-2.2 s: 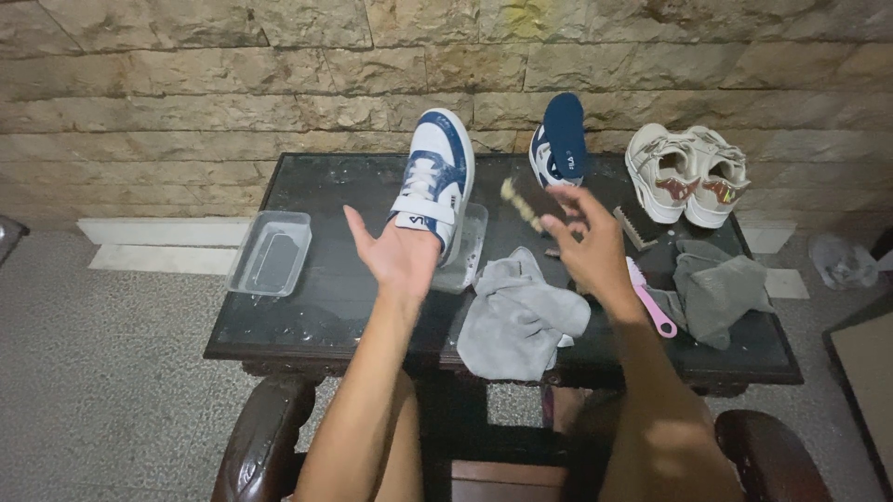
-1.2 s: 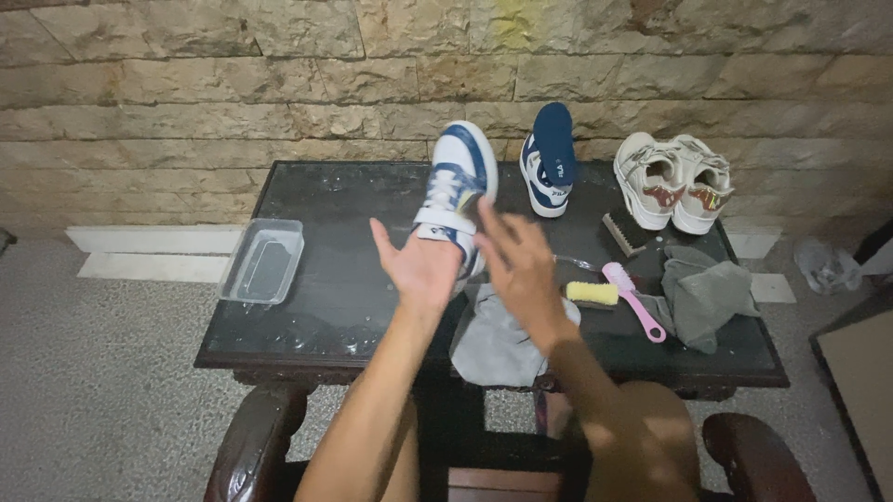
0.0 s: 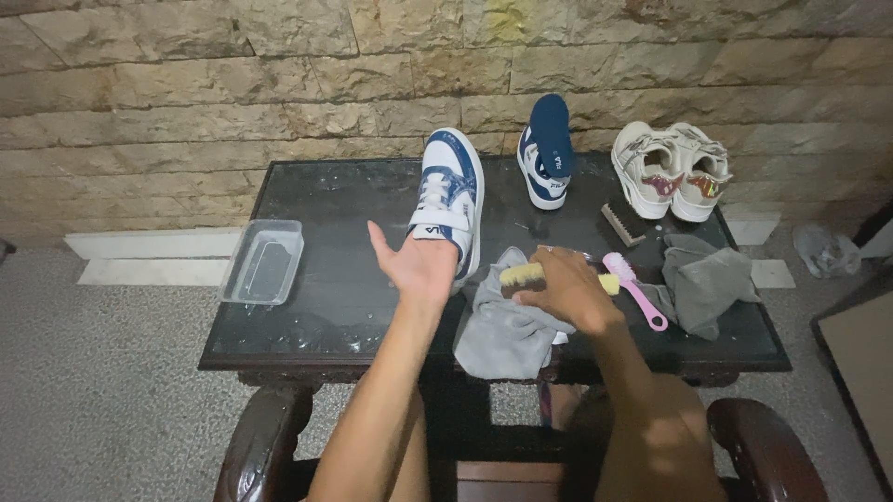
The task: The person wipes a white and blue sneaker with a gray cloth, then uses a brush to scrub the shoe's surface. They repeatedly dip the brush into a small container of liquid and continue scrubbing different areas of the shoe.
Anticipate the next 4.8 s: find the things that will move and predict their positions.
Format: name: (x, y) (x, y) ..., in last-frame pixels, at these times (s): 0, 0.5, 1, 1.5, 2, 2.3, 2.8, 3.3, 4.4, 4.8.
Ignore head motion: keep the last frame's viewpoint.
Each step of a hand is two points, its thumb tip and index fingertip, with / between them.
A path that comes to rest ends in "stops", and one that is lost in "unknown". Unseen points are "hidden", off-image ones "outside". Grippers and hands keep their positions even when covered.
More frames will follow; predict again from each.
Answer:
white and blue sneaker: (448, 202) (450, 196) (445, 202) (461, 199) (458, 199) (456, 200) (459, 198) (467, 196) (468, 195) (483, 202)
dark wooden brush with pale bristles: (523, 279) (541, 275) (541, 275) (541, 275) (541, 275) (541, 275) (541, 275) (532, 270) (536, 254) (552, 214)
light gray cloth: (507, 329) (513, 326) (519, 320) (526, 309) (533, 307) (533, 307) (542, 307) (530, 323) stops
left hand: (368, 214)/(430, 191) (368, 210)/(430, 186) (367, 212)/(426, 189) (384, 210)/(443, 189) (379, 210)/(440, 188) (379, 207)/(438, 186) (381, 205)/(440, 187) (382, 204)/(445, 184) (381, 205)/(448, 183) (400, 201)/(465, 191)
right hand: (520, 298)/(533, 268) (466, 329)/(476, 281) (474, 333)/(475, 305) (486, 319)/(480, 308) (473, 313)/(496, 278) (485, 313)/(483, 289) (469, 314)/(490, 308) (543, 260)/(557, 249) (516, 266)/(569, 206) (524, 246)/(612, 153)

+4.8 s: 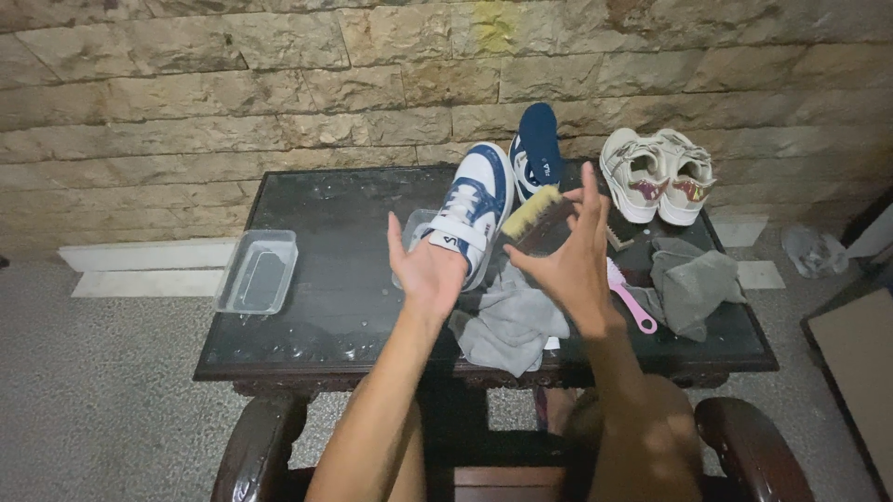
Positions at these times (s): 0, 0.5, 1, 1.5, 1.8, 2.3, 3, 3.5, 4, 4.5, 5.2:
white and blue sneaker: (472, 209) (487, 213) (484, 222) (484, 227) (484, 225) (463, 212) (456, 204) (472, 211) (485, 215) (471, 213) (498, 203)
dark wooden brush with pale bristles: (537, 220) (518, 219) (526, 207) (528, 208) (535, 201) (493, 241) (492, 231) (498, 221) (511, 229) (510, 221) (524, 216)
left hand: (390, 209)/(454, 199) (410, 204)/(474, 204) (421, 203)/(482, 208) (419, 201)/(489, 207) (415, 201)/(490, 205) (379, 207)/(449, 202) (385, 217)/(443, 206) (427, 219)/(473, 215) (428, 223)/(475, 219) (418, 215)/(462, 210) (434, 209)/(489, 207)
right hand: (511, 252)/(593, 161) (501, 256)/(552, 174) (507, 238)/(538, 165) (499, 234)/(505, 197) (504, 222)/(515, 186) (476, 283)/(468, 259) (473, 272)/(472, 236) (483, 252)/(482, 196) (495, 228)/(521, 189) (507, 219)/(517, 187) (523, 223)/(527, 195)

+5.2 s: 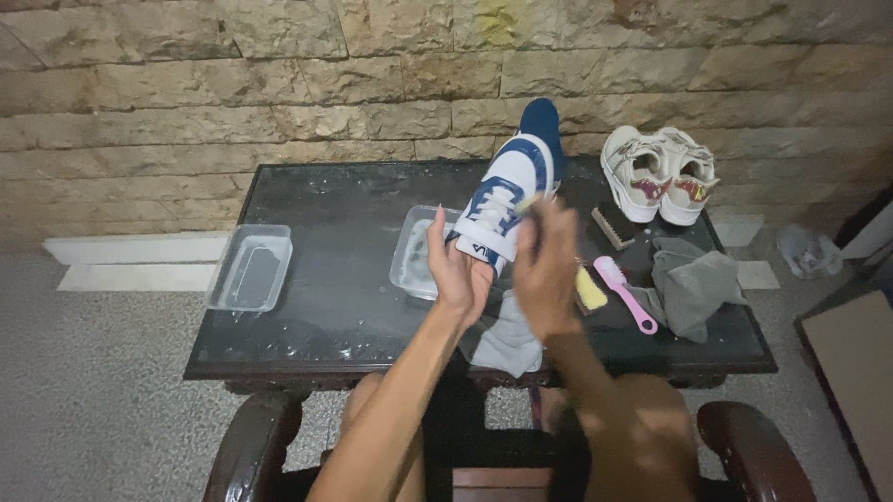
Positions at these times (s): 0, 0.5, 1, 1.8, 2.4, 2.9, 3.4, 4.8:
white and blue sneaker: (502, 204) (498, 209) (509, 206) (496, 212) (509, 204) (509, 215) (501, 221) (477, 223)
dark wooden brush with pale bristles: (530, 218) (534, 199) (554, 210) (521, 211) (551, 190) (541, 176) hidden (554, 185)
left hand: (438, 209)/(493, 207) (439, 210)/(493, 209) (444, 209)/(501, 207) (442, 207)/(484, 217) (454, 206)/(499, 213) (456, 206)/(510, 206) (490, 220)/(532, 224) (477, 247)/(501, 275)
right hand: (530, 224)/(533, 196) (530, 211)/(540, 180) (553, 217)/(559, 185) (519, 216)/(526, 190) (548, 192)/(555, 158) (542, 182)/(542, 159) (547, 203)/(545, 180) (554, 188)/(556, 155)

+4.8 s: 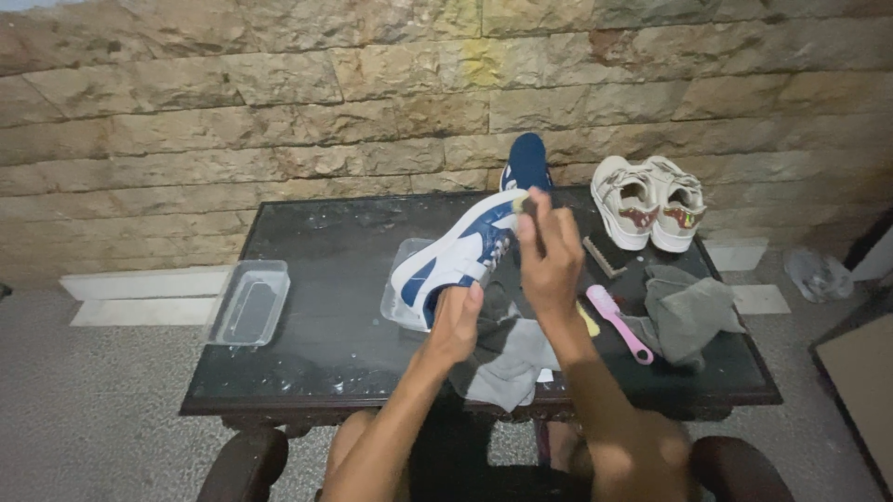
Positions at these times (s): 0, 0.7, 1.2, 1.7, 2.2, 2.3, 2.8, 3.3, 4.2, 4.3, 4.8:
white and blue sneaker: (459, 255) (456, 255) (466, 266) (475, 271) (462, 265) (461, 259) (394, 237) (328, 240) (367, 242) (369, 242) (390, 241)
dark wooden brush with pale bristles: (529, 218) (490, 255) (532, 223) (539, 248) (546, 251) (557, 241) (493, 248) (433, 275) (451, 289) (446, 290) (475, 276)
left hand: (458, 279)/(486, 306) (452, 259)/(502, 286) (477, 281)/(492, 309) (505, 290)/(504, 313) (478, 280)/(495, 291) (468, 276)/(489, 284) (377, 258)/(410, 241) (311, 266)/(326, 236) (334, 252)/(349, 230) (334, 252)/(342, 234) (349, 256)/(356, 241)
right hand: (529, 221)/(529, 189) (485, 258)/(479, 229) (534, 226)/(534, 201) (540, 247)/(543, 220) (546, 240)/(555, 205) (559, 235)/(593, 200) (499, 258)/(508, 220) (443, 282)/(431, 271) (463, 303)/(448, 283) (462, 303)/(448, 285) (481, 293)/(474, 266)

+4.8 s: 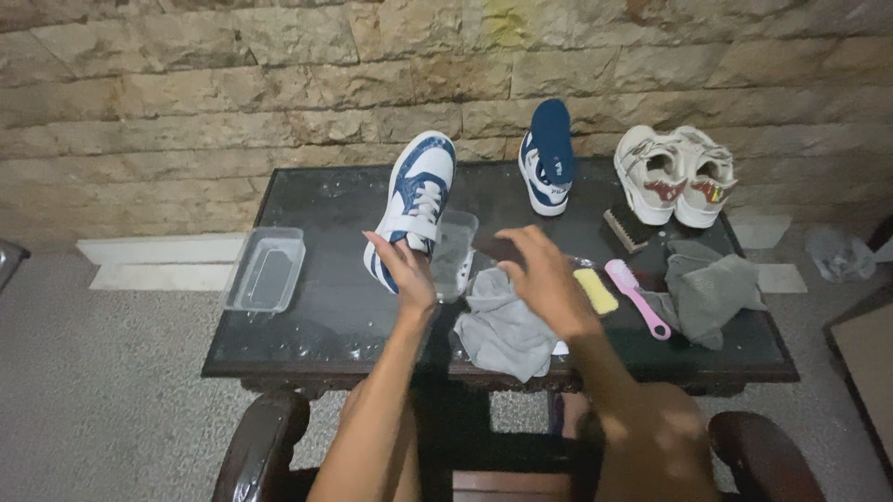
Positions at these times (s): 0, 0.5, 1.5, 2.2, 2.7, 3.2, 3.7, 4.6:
white and blue sneaker: (413, 209) (433, 213) (474, 220) (472, 231) (471, 220) (477, 223) stops
dark wooden brush with pale bristles: (497, 247) (529, 209) (531, 215) (558, 200) (511, 226) (531, 215) (570, 193) (572, 189)
left hand: (373, 224)/(376, 209) (432, 218)/(455, 224) (517, 263)/(518, 253) (477, 264)/(503, 260) (475, 248)/(499, 269) (477, 239)/(515, 260) (461, 239)/(511, 257) (464, 241)/(505, 223)
right hand: (503, 264)/(497, 236) (533, 233)/(542, 184) (499, 245)/(504, 215) (537, 203)/(542, 176) (482, 250)/(481, 225) (504, 230)/(506, 210) (550, 190)/(558, 163) (556, 178)/(579, 151)

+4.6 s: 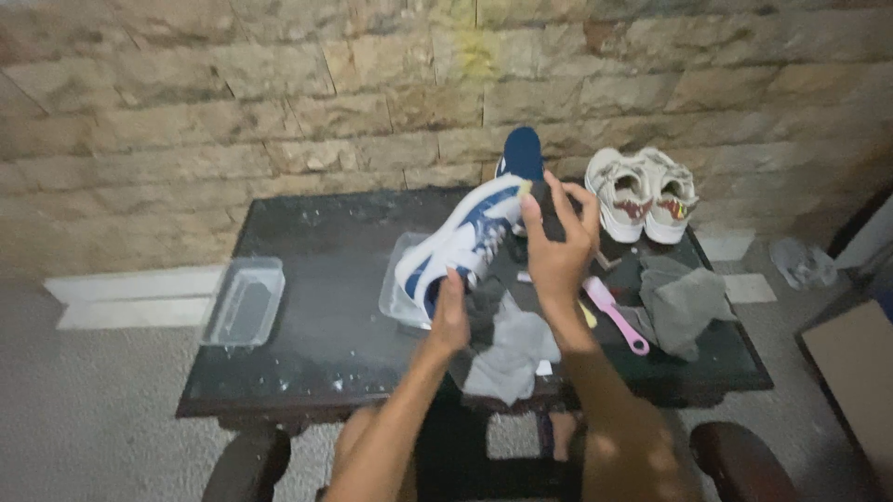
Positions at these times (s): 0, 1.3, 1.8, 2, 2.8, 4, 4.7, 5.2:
white and blue sneaker: (459, 244) (466, 261) (472, 268) (460, 265) (465, 253) (453, 233) (475, 241) (482, 236)
dark wooden brush with pale bristles: (543, 211) (523, 246) (573, 230) (519, 248) (520, 239) (497, 233) (500, 234) (527, 214)
left hand: (442, 264)/(482, 245) (507, 294)/(496, 279) (531, 325)/(508, 278) (511, 309)/(503, 278) (437, 267)/(470, 239) (374, 258)/(435, 229) (396, 256)/(456, 234) (393, 250)/(467, 228)
right hand: (527, 201)/(547, 175) (497, 246)/(501, 223) (549, 222)/(563, 197) (489, 258)/(492, 233) (493, 239)/(502, 219) (495, 246)/(479, 211) (503, 243)/(494, 217) (524, 226)/(526, 196)

